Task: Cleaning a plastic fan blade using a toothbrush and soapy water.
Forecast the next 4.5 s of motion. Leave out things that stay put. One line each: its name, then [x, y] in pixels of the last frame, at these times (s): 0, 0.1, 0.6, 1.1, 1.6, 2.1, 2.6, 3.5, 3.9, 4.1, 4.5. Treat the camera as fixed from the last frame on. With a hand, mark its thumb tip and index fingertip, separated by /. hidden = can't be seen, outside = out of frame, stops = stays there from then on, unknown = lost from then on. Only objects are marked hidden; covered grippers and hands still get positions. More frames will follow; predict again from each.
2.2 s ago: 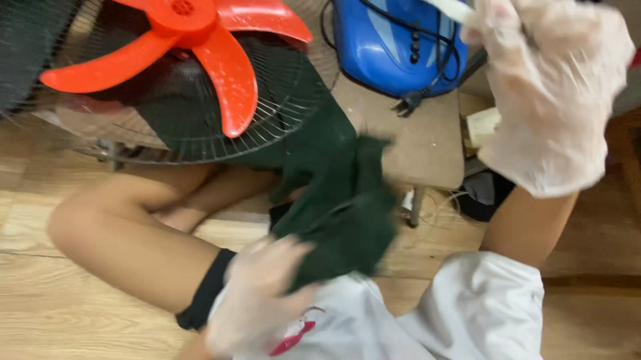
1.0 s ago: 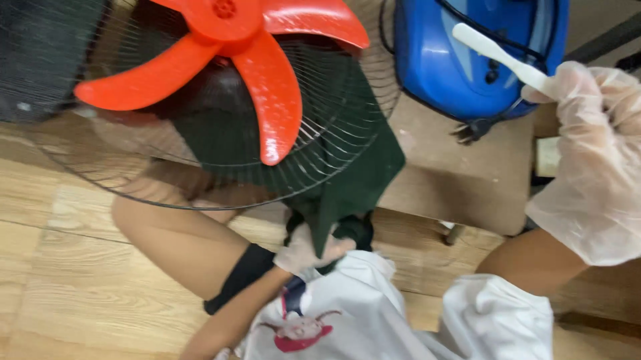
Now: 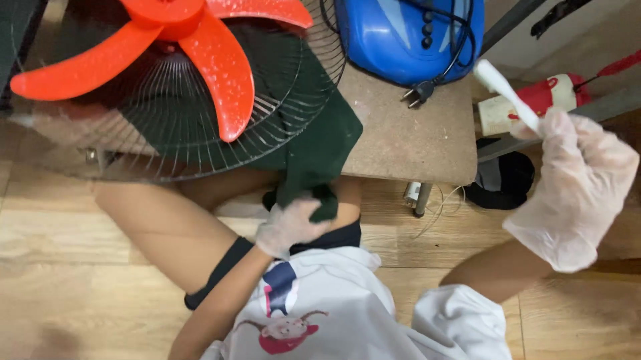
white toothbrush: [516, 100] [512, 84] [524, 97] [508, 96] [499, 108] [473, 113] [435, 105] [459, 182] [411, 178] [403, 166] [489, 156]
dark green rag: [311, 203] [306, 204] [318, 226] [255, 182] [263, 197] hidden hidden [296, 196] [296, 215] [290, 235] [372, 240]
left hand: [329, 217]/[321, 208] [334, 237]/[325, 225] [364, 252]/[355, 237] [294, 197]/[279, 188] [301, 206]/[277, 200] [255, 140]/[252, 134] [257, 142]/[252, 132] [306, 213]/[298, 191] [291, 241]/[298, 219] [284, 263]/[292, 240] [342, 309]/[344, 286]
right hand: [555, 110]/[541, 116] [547, 97]/[533, 105] [556, 143]/[546, 144] [548, 136]/[543, 137] [530, 125]/[527, 125] [504, 123]/[503, 124] [459, 124]/[460, 127] [489, 205]/[477, 203] [448, 194]/[440, 193] [436, 179]/[430, 179] [514, 176]/[499, 172]

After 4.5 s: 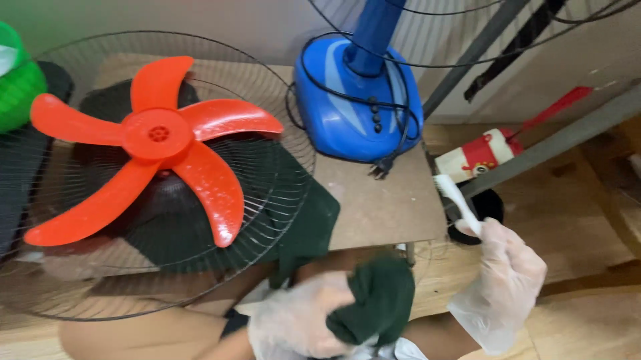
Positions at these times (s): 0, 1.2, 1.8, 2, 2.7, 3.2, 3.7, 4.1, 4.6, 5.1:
white toothbrush: [462, 207] [336, 84] [223, 89] [211, 75] [211, 79] [200, 81] [200, 112] [195, 105] [204, 93] [145, 36]
dark green rag: [377, 298] [383, 140] stops
orange plastic fan blade: [157, 135] [157, 135] [157, 135] [157, 135] [179, 136] [174, 141] [170, 152] [172, 150] [181, 147] [177, 149]
right hand: [485, 223]/[473, 219] [372, 105]/[359, 88] [240, 83]/[256, 96] [227, 67]/[249, 84] [226, 69]/[240, 82] [214, 84]/[226, 96] [209, 104]/[228, 111] [204, 101]/[230, 106] [214, 93]/[241, 99] [163, 24]/[193, 49]

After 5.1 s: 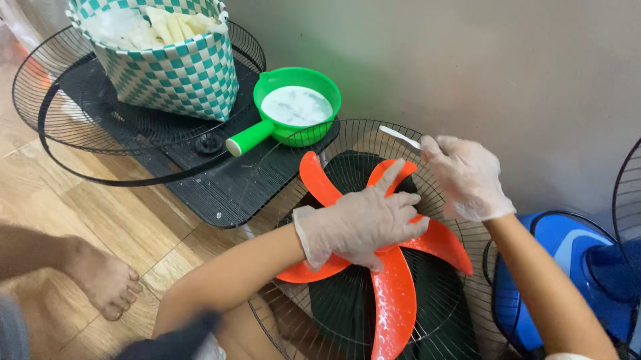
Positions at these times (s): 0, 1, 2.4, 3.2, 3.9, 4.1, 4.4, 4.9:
white toothbrush: [407, 139] [322, 99] [417, 179] [402, 185] [412, 190] [406, 201] [421, 184] [413, 186]
left hand: [373, 273]/[425, 219] [385, 260]/[388, 228] [367, 249]/[380, 178] [345, 253]/[378, 183] [345, 258]/[371, 191] [344, 260]/[370, 193] [342, 263]/[368, 197] [341, 266]/[370, 201]
right hand: [428, 140]/[431, 160] [350, 125]/[350, 112] [424, 188]/[426, 202] [412, 194]/[417, 210] [423, 201]/[433, 214] [425, 201]/[432, 214] [433, 198]/[438, 207] [421, 194]/[432, 213]

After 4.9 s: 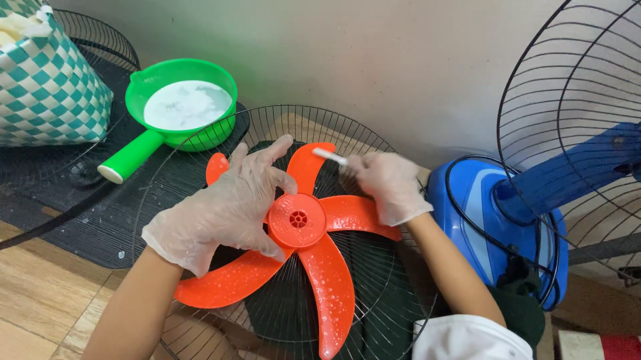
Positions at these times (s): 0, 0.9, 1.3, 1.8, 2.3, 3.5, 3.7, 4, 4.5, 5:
white toothbrush: [337, 158] [336, 163] [283, 106] [264, 109] [248, 112] [396, 206] [403, 206] [393, 209] [385, 184] [373, 174]
orange plastic fan blade: [297, 220] [296, 220] [294, 221] [294, 221] [294, 221] [316, 216] [316, 211] stops
left hand: [277, 262]/[292, 187] [283, 251]/[324, 149] [281, 205]/[293, 123] [170, 283]/[148, 242] [178, 345]/[128, 294] [316, 241]/[347, 179] [311, 247]/[336, 190] [309, 239]/[321, 195] [322, 242]/[338, 173] [326, 243]/[304, 186]
right hand: [346, 165]/[361, 179] [352, 159]/[365, 175] [328, 153]/[301, 113] [239, 111]/[238, 104] [269, 108]/[277, 110] [418, 205]/[426, 234] [426, 206]/[434, 234] [417, 208]/[427, 236] [411, 186]/[418, 215] [398, 175]/[406, 199]

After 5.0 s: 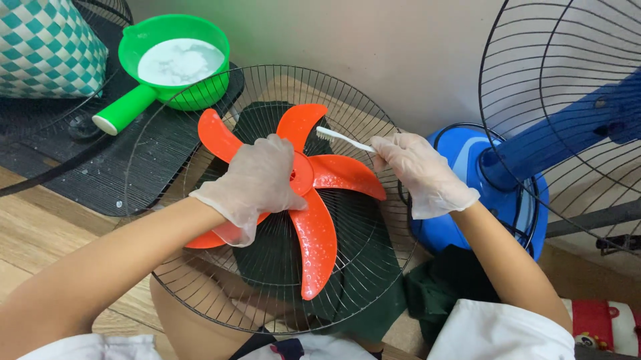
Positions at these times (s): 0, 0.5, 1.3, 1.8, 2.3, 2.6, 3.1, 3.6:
white toothbrush: [352, 142] [372, 130] [309, 144] [312, 152] [306, 129] [311, 153] [320, 120] [321, 133]
orange plastic fan blade: [287, 175] [291, 176] [285, 182] [275, 179] [275, 178] [274, 180] stops
left hand: [301, 211]/[281, 153] [277, 210]/[301, 156] [257, 214]/[286, 129] [252, 204]/[271, 116] [259, 201]/[271, 109] [259, 204]/[278, 112] [263, 213]/[284, 124] [265, 218]/[286, 128]
right hand: [376, 143]/[384, 169] [392, 136]/[396, 162] [327, 135]/[334, 146] [342, 161]/[329, 156] [365, 161]/[318, 147] [361, 158]/[326, 144] [346, 153]/[334, 146] [337, 140]/[347, 145]

